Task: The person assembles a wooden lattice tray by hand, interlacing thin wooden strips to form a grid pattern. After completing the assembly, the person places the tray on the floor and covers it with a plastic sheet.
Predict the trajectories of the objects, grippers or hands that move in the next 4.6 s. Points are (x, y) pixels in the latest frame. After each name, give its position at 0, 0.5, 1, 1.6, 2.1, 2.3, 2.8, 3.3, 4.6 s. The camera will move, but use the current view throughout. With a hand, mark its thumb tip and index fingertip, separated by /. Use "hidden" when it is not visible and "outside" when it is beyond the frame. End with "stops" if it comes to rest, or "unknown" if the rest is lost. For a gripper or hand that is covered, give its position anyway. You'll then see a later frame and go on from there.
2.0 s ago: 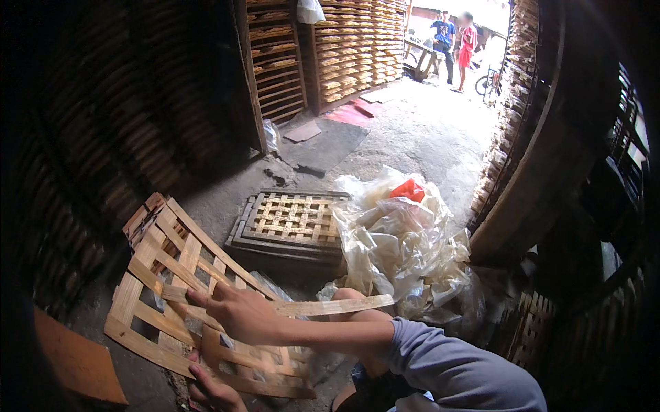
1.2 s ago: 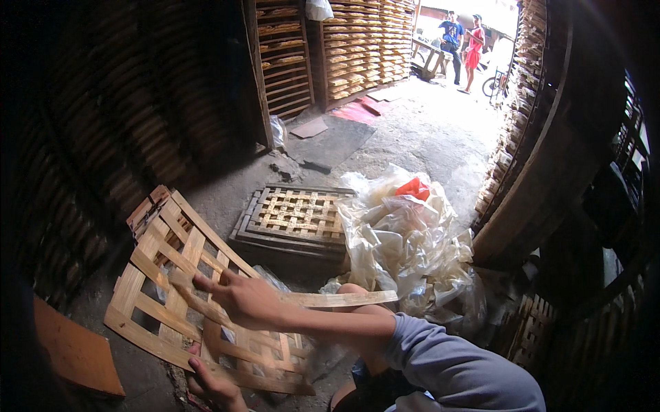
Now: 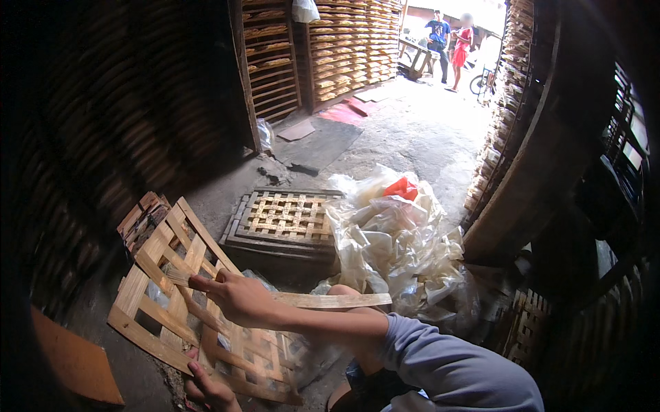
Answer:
left hand: (187, 361)/(191, 350) (188, 360)/(187, 350) (183, 359)/(186, 346) (175, 362)/(181, 358) (178, 357)/(185, 353) (180, 362)/(190, 360) (169, 360)/(176, 352) (177, 361)/(181, 352) (182, 357)/(194, 361)
right hand: (212, 294)/(194, 278) (221, 302)/(197, 281) (214, 304)/(195, 283) (216, 313)/(197, 298) (215, 296)/(197, 279) (209, 312)/(187, 295) (214, 318)/(194, 297) (213, 318)/(190, 298) (211, 311)/(191, 290)

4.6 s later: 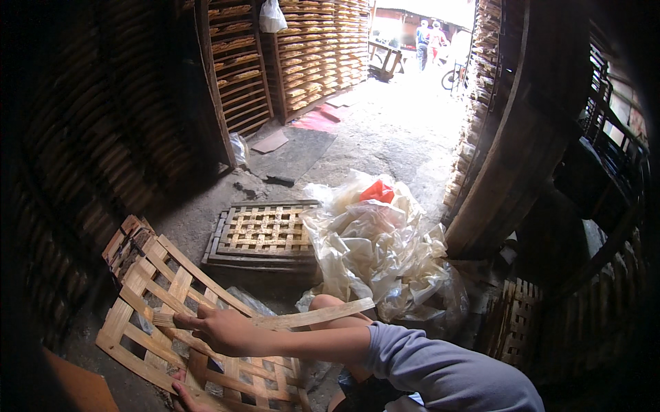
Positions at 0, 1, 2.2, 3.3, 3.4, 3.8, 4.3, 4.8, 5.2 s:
woven bamboo lattice tray: (198, 332) (199, 329) (201, 329) (195, 336) (195, 331) (178, 347) (163, 349) (171, 343) (177, 341)
long flat bamboo strip: (264, 323) (271, 319) (265, 319) (264, 327) (267, 320) (273, 334) (271, 319) (288, 318) (273, 332)
left hand: (176, 381)/(188, 384) (178, 378)/(191, 387) (183, 381)/(184, 377) (168, 382)/(168, 371) (171, 380)/(169, 369) (148, 396)/(152, 381) (145, 401)/(146, 388) (142, 399)/(144, 386) (145, 394)/(147, 380)
right hand: (197, 334)/(176, 315) (205, 335)/(184, 316) (198, 328)/(178, 308) (203, 343)/(179, 329) (206, 330)/(183, 314) (213, 358)/(191, 348) (211, 340)/(188, 328) (241, 353)/(215, 357) (220, 378)/(202, 378)

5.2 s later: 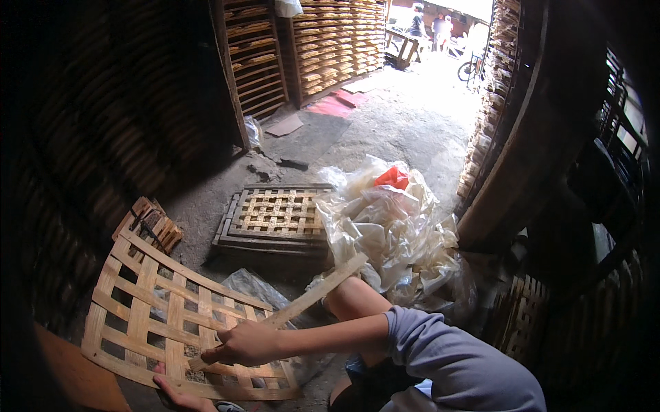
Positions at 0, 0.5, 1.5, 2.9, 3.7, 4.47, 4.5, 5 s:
woven bamboo lattice tray: (184, 321) (185, 325) (202, 303) (205, 285) (186, 293) (171, 302) (171, 302) (176, 295)
long flat bamboo strip: (283, 314) (268, 318) (286, 256) (283, 244) (288, 260) (280, 307) (280, 308) (275, 284)
left hand: (148, 375)/(151, 361) (158, 372)/(161, 360) (149, 383)/(150, 366) (164, 367)/(180, 366) (157, 381)/(169, 375) (154, 384)/(160, 371) stops
right hand: (225, 359)/(207, 359) (220, 370)/(198, 368) (233, 251)/(230, 235) (245, 232)/(247, 217) (234, 247)/(236, 238) (228, 334)/(231, 326) (228, 338)/(232, 330) (229, 322)/(235, 314)

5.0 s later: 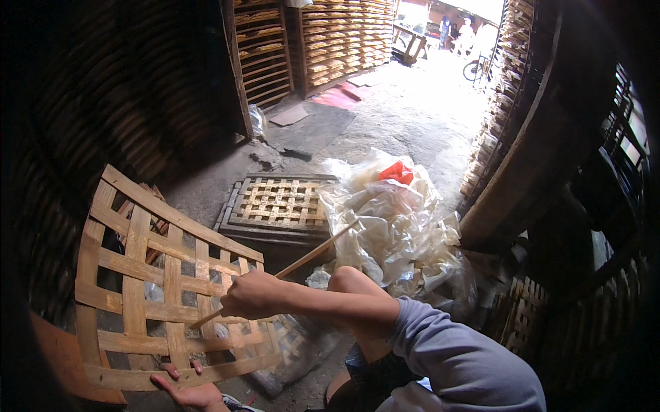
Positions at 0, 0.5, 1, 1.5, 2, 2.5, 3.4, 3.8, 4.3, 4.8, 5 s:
woven bamboo lattice tray: (173, 283) (176, 286) (173, 286) (172, 290) (173, 293) (171, 294) (158, 313) (159, 308) (146, 308) (157, 303) (146, 314)
long flat bamboo strip: (277, 275) (282, 280) (285, 258) (283, 263) (282, 274) (288, 259) (285, 262) (289, 253) (329, 272) (308, 299) (298, 305)
left hand: (147, 373)/(155, 360) (147, 376)/(148, 364) (146, 377)/(147, 363) (143, 378)/(143, 365) (142, 382)/(145, 368) (143, 379)/(161, 374) (142, 392)/(155, 378) (142, 399)/(157, 388) (153, 404)/(170, 389) (142, 386)/(160, 379) (147, 394)/(160, 382)
right hand: (228, 314)/(234, 305) (226, 300)/(233, 296) (228, 282)/(240, 277) (230, 293)/(239, 287) (228, 309)/(237, 302) (234, 287)/(236, 283) (247, 276)/(250, 276) (247, 258)/(249, 255) (260, 265)/(239, 248) (242, 304)/(215, 288) (234, 314)/(210, 298)

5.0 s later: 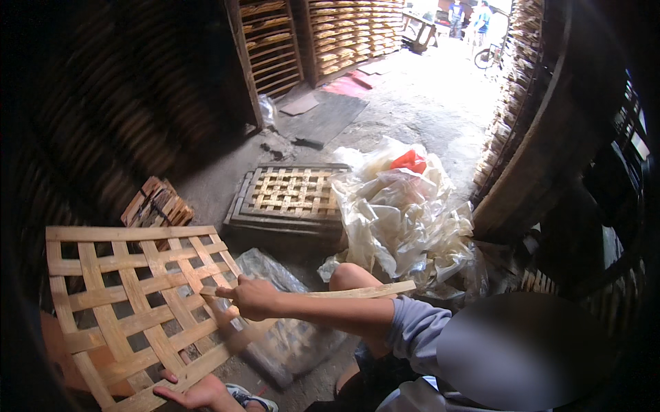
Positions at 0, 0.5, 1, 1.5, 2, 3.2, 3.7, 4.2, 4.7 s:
woven bamboo lattice tray: (155, 306) (140, 338) (138, 339) (149, 330) (173, 330) (174, 326) (174, 327) (189, 326) (182, 324)
long flat bamboo strip: (309, 296) (277, 305) (271, 307) (274, 286) (275, 280) (291, 281) (293, 282) (308, 259) (296, 262)
left hand: (153, 386)/(167, 374) outside/(185, 406) outside/(160, 395) outside/(174, 408) outside outside outside (139, 405)/(138, 381) (137, 411)/(161, 411)
right hand: (244, 305)/(220, 289) (218, 310)/(202, 299) (213, 313)/(198, 302) (222, 289)/(202, 279) (251, 304)/(219, 304) (265, 296)/(234, 305) (262, 307)/(236, 315) (262, 298)/(230, 293) (267, 282)/(240, 287)

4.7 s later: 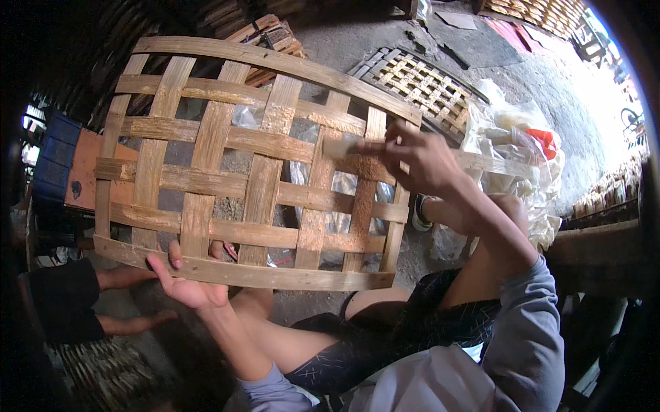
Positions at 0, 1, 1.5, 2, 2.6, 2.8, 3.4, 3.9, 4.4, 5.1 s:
woven bamboo lattice tray: (258, 165) (252, 167) (245, 157) (227, 150) (234, 138) (236, 137) (264, 126) (273, 143) (281, 146) (282, 142)
long flat bamboo strip: (433, 158) (424, 171) (427, 159) (421, 175) (422, 168) (435, 148) (461, 138) (484, 121) (477, 110) (481, 105)
left hand: (147, 256)/(177, 264) (152, 259)/(161, 229) (170, 264)/(208, 268) (187, 272)/(225, 266) (184, 263)/(222, 261) (168, 261)/(203, 264) (171, 262)/(207, 270) (169, 248)/(201, 265) (180, 249)/(212, 266) (181, 246)/(213, 263)
right hand: (386, 160)/(357, 151) (378, 176)/(350, 169) (371, 149)/(341, 131) (349, 141)/(335, 121) (356, 126)/(337, 105) (376, 123)/(350, 109) (395, 129)/(371, 112) (437, 120)/(437, 111) (420, 131)/(431, 125) (430, 119)/(432, 110)

